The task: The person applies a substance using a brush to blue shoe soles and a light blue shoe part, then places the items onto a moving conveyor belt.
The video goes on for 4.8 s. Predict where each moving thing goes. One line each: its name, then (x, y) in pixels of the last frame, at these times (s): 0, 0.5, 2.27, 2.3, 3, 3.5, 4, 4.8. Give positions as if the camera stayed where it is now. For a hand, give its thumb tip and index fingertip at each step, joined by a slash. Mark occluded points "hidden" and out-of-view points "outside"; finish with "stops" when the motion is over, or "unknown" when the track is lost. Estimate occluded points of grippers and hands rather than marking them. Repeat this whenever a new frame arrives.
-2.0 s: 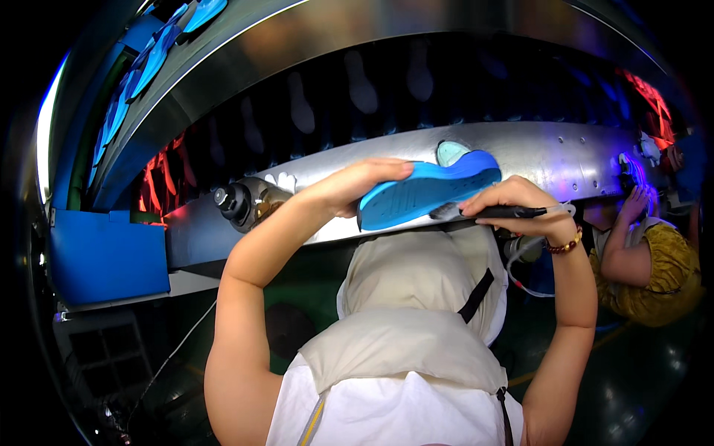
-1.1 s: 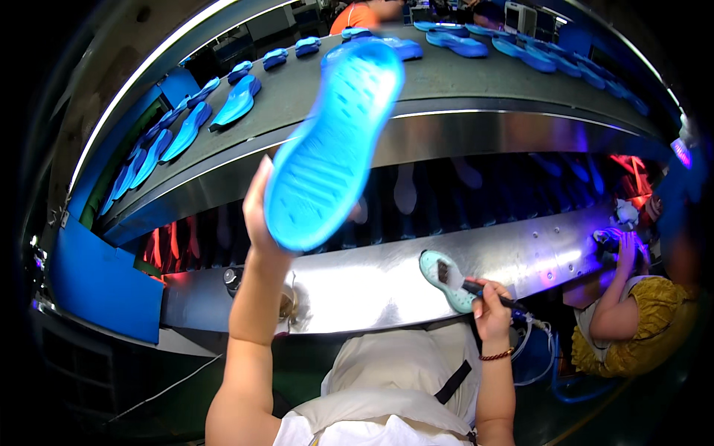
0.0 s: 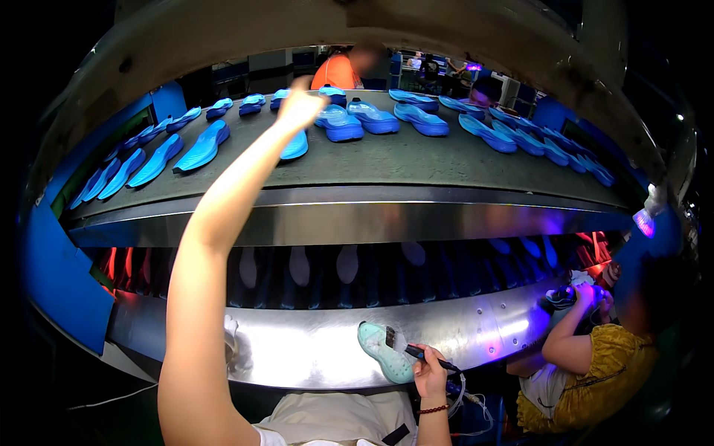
black-handled brush with hose: (418, 353) (420, 350) (375, 334) (374, 331) (362, 333) (358, 370) (373, 383) (370, 361)
blue shoe sole: (338, 123) (352, 114) (342, 357) (340, 357) (330, 350) (327, 333) (303, 311) (321, 295)
left hand: (313, 98)/(299, 77) (363, 133)/(382, 121) (308, 327)/(361, 338) (307, 327)/(360, 337) (295, 318)/(347, 330) (286, 305)/(342, 311) (257, 300)/(318, 291) (274, 300)/(335, 292)
right hand: (427, 349)/(419, 346) (431, 346)/(423, 345) (380, 337)/(377, 326) (379, 333)/(377, 323) (353, 344)/(351, 335) (352, 372)/(347, 362) (360, 386)/(354, 374) (379, 364)/(373, 353)

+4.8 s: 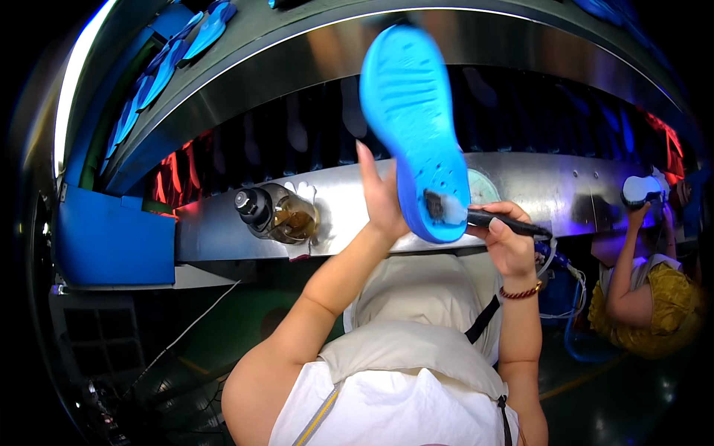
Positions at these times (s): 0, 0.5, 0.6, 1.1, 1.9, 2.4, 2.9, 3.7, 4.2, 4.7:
black-handled brush with hose: (482, 219) (483, 258) (502, 258) (511, 254) (468, 276) (495, 233) (493, 233) (485, 276) (503, 268) (507, 222)
blue shoe sole: (416, 134) (479, 201) (476, 207) (445, 210) (422, 201) (419, 177) (455, 138) (460, 131) (472, 224) (475, 201)
left hand: (357, 146)/(433, 130) (435, 181)/(461, 194) (439, 187)/(461, 204) (415, 179)/(434, 196) (375, 156)/(439, 157) (354, 134)/(433, 124) (395, 159)/(456, 148) (417, 125)/(464, 136) (467, 198)/(471, 210) (450, 178)/(467, 190)
right hand: (492, 223)/(485, 208) (475, 269)/(466, 255) (488, 273)/(477, 258) (498, 260)/(488, 246) (455, 267)/(453, 254) (489, 252)/(483, 236) (493, 243)/(491, 227) (471, 277)/(466, 262) (497, 276)/(487, 265) (510, 227)/(504, 214)

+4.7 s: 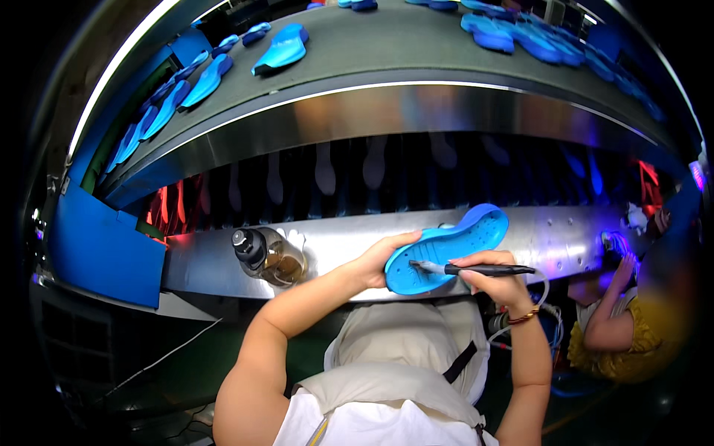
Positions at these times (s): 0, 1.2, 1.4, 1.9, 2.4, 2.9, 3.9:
black-handled brush with hose: (469, 269) (506, 264) (495, 268) (501, 272) (522, 256) (468, 242) (459, 258)
blue shoe sole: (446, 251) (328, 39) (328, 39) (328, 39) (328, 39) (328, 39) hidden
blue shoe sole: (488, 33) (488, 33) (488, 33) (480, 45) (410, 206) (432, 269) (426, 253)
left hand: (417, 231)/(434, 241) (465, 19)/(440, 1) (479, 24)/outside (471, 61)/(453, 50) (375, 240)/(419, 221) (393, 233)/(448, 240) (385, 216)/(442, 226)
right hand: (471, 273)/(465, 262) (509, 264)/(504, 257) (501, 266)/(495, 260) (506, 266)/(500, 260) (518, 261)/(522, 247) (471, 242)/(468, 233) (454, 272)/(450, 260)

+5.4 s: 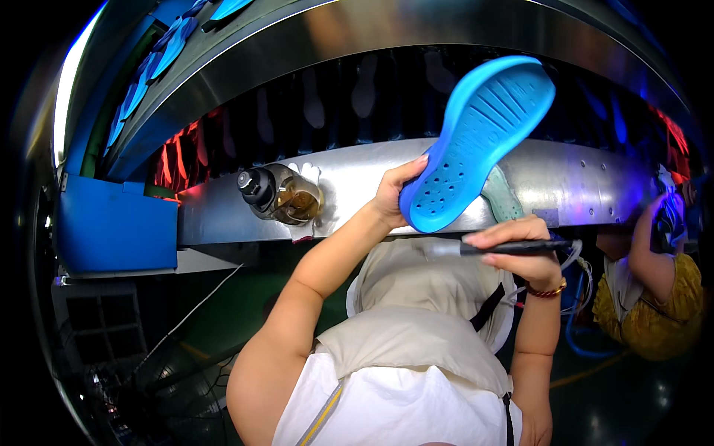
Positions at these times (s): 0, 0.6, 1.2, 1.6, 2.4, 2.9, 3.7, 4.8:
black-handled brush with hose: (491, 248) (510, 253) (509, 248) (476, 209) (491, 254) (491, 218) (492, 242) (537, 180)
blue shoe sole: (477, 143) (465, 213) (439, 186) (437, 179) (418, 149) (456, 129) (494, 184) (461, 184)
left hand: (421, 155)/(458, 154) (445, 185)/(458, 202) (384, 133)/(421, 162) (397, 143)/(452, 149) (362, 111)/(440, 112) (408, 134)/(457, 133) (456, 150)/(477, 169) (438, 159)/(462, 174)
right hand: (482, 250)/(476, 231) (499, 264)/(490, 252) (502, 259)/(500, 242) (467, 214)/(466, 200) (484, 254)/(480, 240) (483, 237)/(480, 218) (484, 261)/(479, 248) (530, 179)/(526, 173)

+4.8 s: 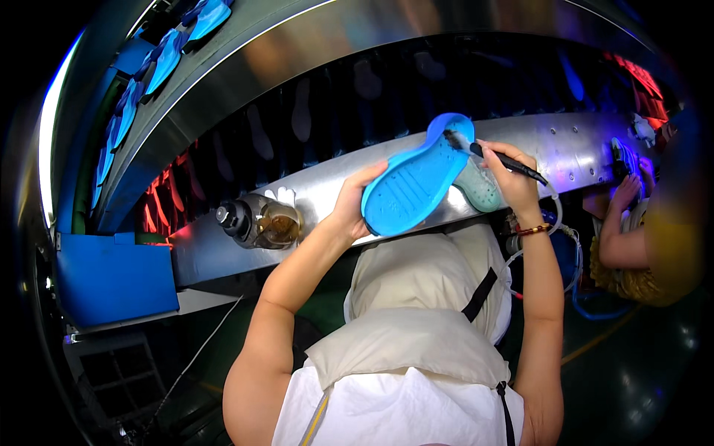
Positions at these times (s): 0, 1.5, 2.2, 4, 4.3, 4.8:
black-handled brush with hose: (491, 156) (519, 191) (501, 184) (463, 200) (463, 208) (458, 215)
blue shoe sole: (417, 178) outside outside hidden hidden hidden
blue shoe sole: hidden outside (413, 180) (377, 148) (373, 137) (432, 131)
left hand: (385, 161)/(415, 169) outside (367, 159)/(431, 162) (315, 143)/(396, 122) (309, 131)/(392, 111) (386, 144)/(427, 144)
right hand: (483, 157)/(478, 151) (516, 193)/(516, 181) (511, 187)/(505, 171) (462, 210)/(457, 194) (464, 220)/(458, 205) (462, 224)/(451, 208)

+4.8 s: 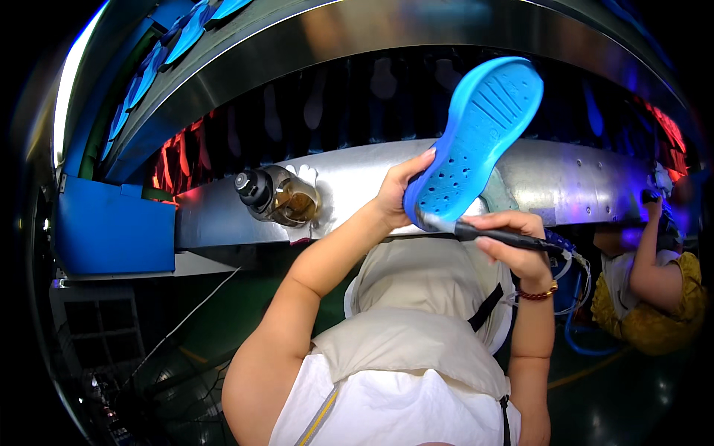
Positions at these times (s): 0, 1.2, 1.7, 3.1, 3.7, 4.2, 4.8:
black-handled brush with hose: (482, 233) (514, 234) (481, 251) (478, 260) (480, 237) (508, 250) (516, 221)
blue shoe sole: (473, 143) (443, 193) (429, 188) (454, 147) (468, 123) (483, 215) (484, 195)
left hand: (425, 146)/(463, 153) (406, 138)/(426, 166) (388, 146)/(448, 152) (409, 154)/(459, 148) (425, 123)/(470, 126) (476, 181)/(481, 198) (453, 165)/(478, 180)
right hand: (484, 242)/(477, 225) (507, 242)/(501, 227) (466, 247)/(464, 236) (479, 258)/(477, 240) (481, 251)/(478, 236) (503, 267)/(495, 255) (521, 225)/(513, 209)

